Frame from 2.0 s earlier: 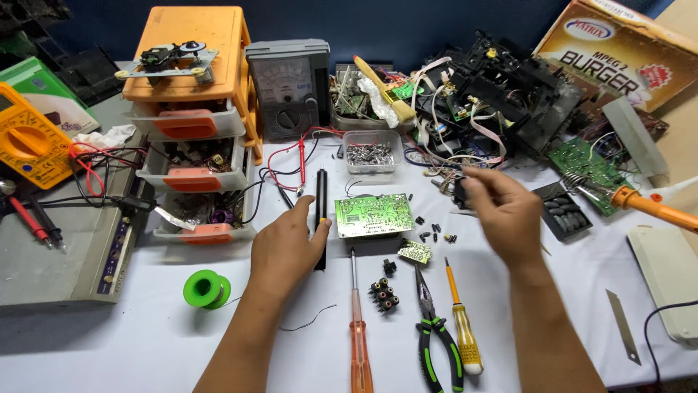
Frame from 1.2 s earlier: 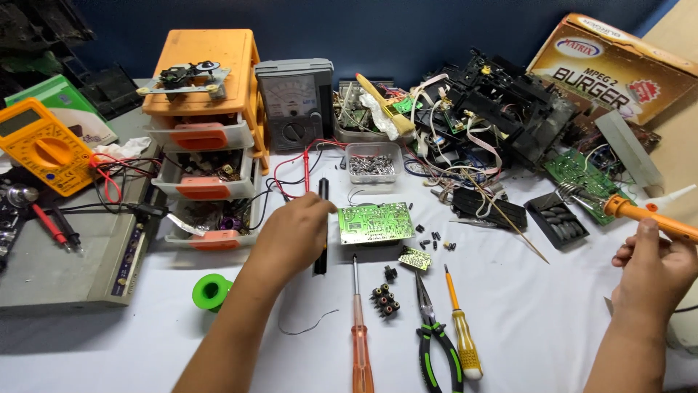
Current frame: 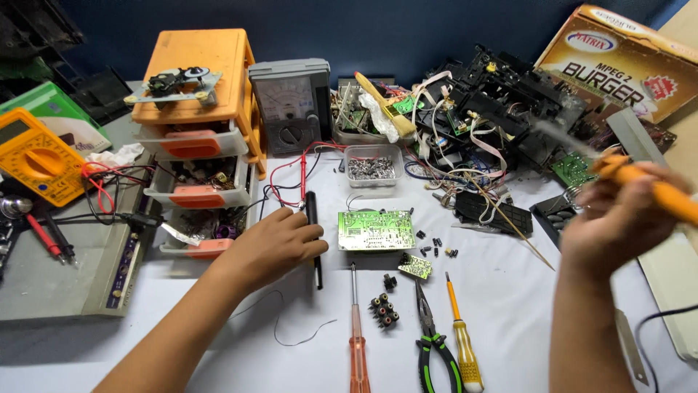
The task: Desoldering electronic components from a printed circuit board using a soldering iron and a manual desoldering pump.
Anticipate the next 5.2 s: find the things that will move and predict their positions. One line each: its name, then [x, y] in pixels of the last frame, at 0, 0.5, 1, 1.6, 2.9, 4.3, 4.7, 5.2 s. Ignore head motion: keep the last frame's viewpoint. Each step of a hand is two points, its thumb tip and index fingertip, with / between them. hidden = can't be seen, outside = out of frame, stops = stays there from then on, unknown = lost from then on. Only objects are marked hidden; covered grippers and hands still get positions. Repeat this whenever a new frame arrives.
orange soldering iron: [638, 180] [529, 211] [499, 219] [498, 219] [499, 214] [490, 238] [477, 238] [464, 225]
black and yellow desoldering pump: [314, 239] [294, 234] [261, 229] [259, 226] [270, 226] [338, 197] [299, 188] [293, 210]
left hand: [297, 243]/[307, 253] [297, 240]/[295, 221] [250, 237]/[263, 210] [250, 234]/[255, 211] [258, 238]/[257, 205] [339, 209]/[344, 183] [300, 201]/[306, 176] [290, 223]/[301, 194]
right hand: [643, 182]/[638, 176] [526, 212]/[522, 204] [501, 226]/[504, 214] [497, 231]/[503, 217] [503, 221]/[498, 217] [493, 239]/[489, 242] [483, 238]/[480, 242] [471, 217]/[462, 224]

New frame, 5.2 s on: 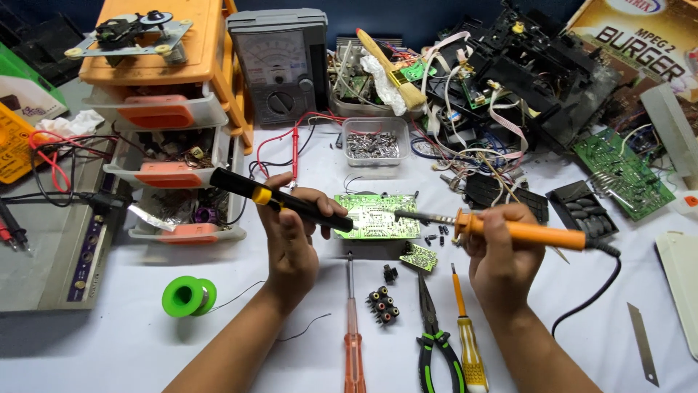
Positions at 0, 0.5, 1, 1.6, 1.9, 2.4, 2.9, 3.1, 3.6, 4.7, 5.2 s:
orange soldering iron: [494, 228] [471, 250] stops
black and yellow desoldering pump: [284, 200] [294, 200] [299, 199] [300, 199] [300, 199] [300, 200] [289, 197] [295, 196] [301, 209] [324, 225] [333, 230]
left hand: [279, 216]/[293, 179] [295, 214]/[301, 185] [297, 209]/[305, 183] [299, 209]/[306, 182] [299, 209]/[306, 183] [300, 210]/[307, 184] [289, 207]/[296, 180] [295, 207]/[301, 179] [309, 226]/[312, 195] [338, 241]/[337, 209] [347, 246]/[346, 215]
right hand: [494, 211]/[481, 218] [464, 238]/[461, 245] stops

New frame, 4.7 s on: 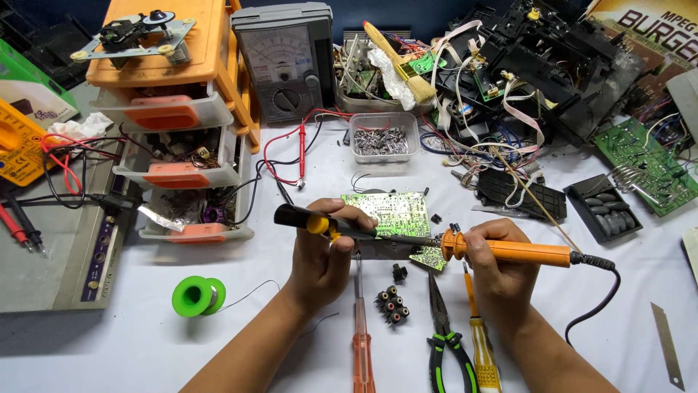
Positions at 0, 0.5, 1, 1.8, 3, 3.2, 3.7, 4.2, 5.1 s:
orange soldering iron: [481, 248] [480, 249] [480, 249] [500, 244] [491, 250] [483, 258] [478, 261] [472, 265] [462, 278]
black and yellow desoldering pump: [330, 226] [339, 231] [339, 233] [336, 117] [308, 148] [300, 196] [301, 207] [312, 206] [314, 205]
left hand: [345, 242]/[343, 209] [354, 247]/[353, 215] [353, 244]/[358, 223] [282, 99]/[346, 123] [312, 162]/[317, 140] [301, 216]/[308, 188] [309, 222]/[313, 194] [321, 219]/[326, 192] [323, 219]/[327, 195]
right hand: [475, 235]/[469, 244] [475, 235]/[469, 243] [474, 236]/[469, 243] [497, 232]/[490, 240] [487, 238]/[482, 245] [478, 245]/[476, 250] [470, 247]/[468, 252] [465, 251]/[464, 254] [451, 264]/[454, 273]

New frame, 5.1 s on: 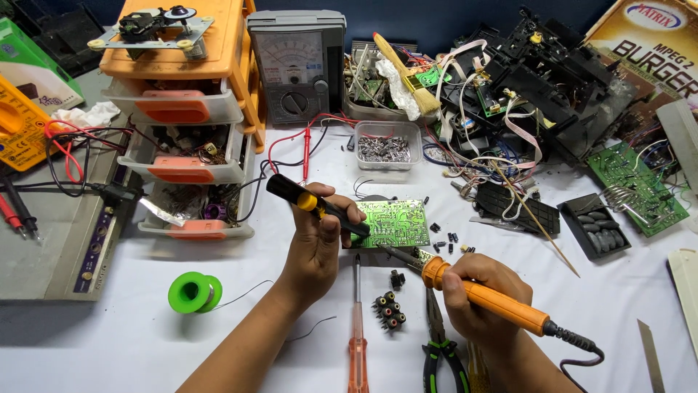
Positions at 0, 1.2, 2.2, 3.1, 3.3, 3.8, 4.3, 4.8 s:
orange soldering iron: [461, 286] [464, 285] [463, 287] [463, 286] [463, 286] [462, 286] [462, 285] [516, 278]
black and yellow desoldering pump: [321, 206] [321, 207] [324, 213] [352, 188] [355, 189] [358, 189] [360, 189] [330, 165]
green rectangular circuit board: [388, 224] [388, 224] [388, 224] [388, 224] [388, 224] [388, 224] [400, 233] [394, 235]
left hand: [329, 220]/[333, 197] [330, 221]/[334, 198] [335, 228]/[339, 203] [355, 200]/[371, 179] [359, 201]/[376, 181] [362, 202]/[379, 182] [363, 203]/[380, 187] [337, 180]/[342, 146]
right hand: [452, 271]/[454, 280] [456, 272]/[456, 279] [454, 275]/[456, 281] [454, 275]/[455, 281] [454, 275]/[455, 281] [454, 274]/[455, 280] [453, 273]/[455, 279] [511, 265]/[509, 265]

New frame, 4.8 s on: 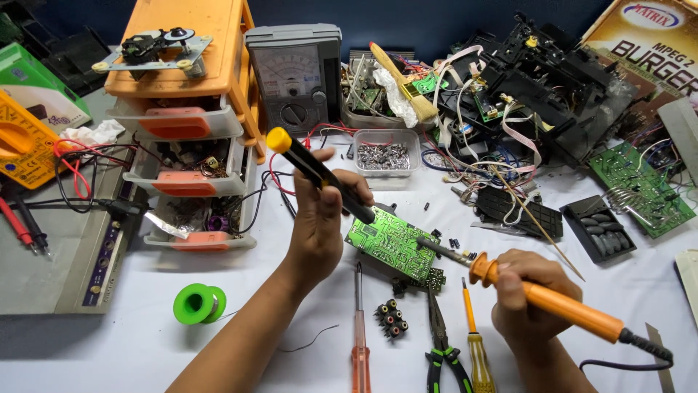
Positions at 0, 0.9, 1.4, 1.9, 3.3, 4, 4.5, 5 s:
orange soldering iron: [515, 285] [542, 279] [536, 280] [534, 280] [607, 255] [553, 248] [480, 262] [477, 260]
black and yellow desoldering pump: [324, 178] [362, 99] [358, 103] [354, 102] [334, 204] [296, 182] [305, 204] [290, 203]
green rectangular circuit board: [393, 243] [402, 246] [402, 246] [402, 246] [384, 217] [383, 223] stops
left hand: [331, 192]/[336, 159] [332, 68]/[366, 99] [312, 68]/[358, 91] [341, 80]/[347, 69] [384, 251]/[366, 198] [313, 190]/[309, 146] [309, 211]/[289, 170] [304, 206]/[276, 166]
right hand: [509, 272]/[507, 272] [536, 263]/[532, 267] [532, 266]/[528, 268] [530, 267]/[525, 269] [609, 238]/[601, 242] [550, 233]/[545, 243] [476, 251]/[468, 255] [472, 250]/[466, 254]

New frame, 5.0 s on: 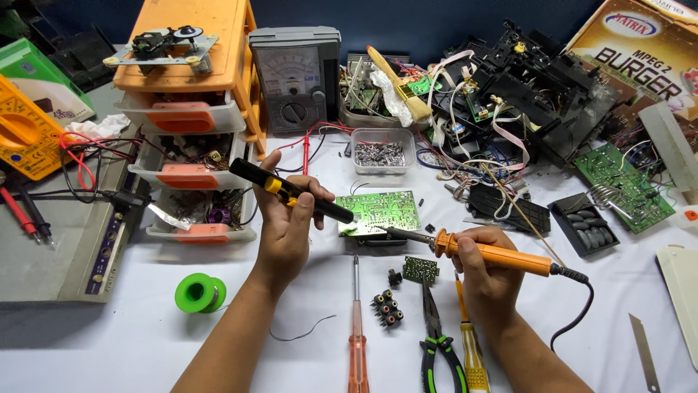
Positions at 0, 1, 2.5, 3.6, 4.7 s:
black and yellow desoldering pump: [292, 192] [305, 205] [351, 166] stops
left hand: [306, 195]/[279, 157] [326, 208]/[308, 173] [354, 174]/[355, 136] stops

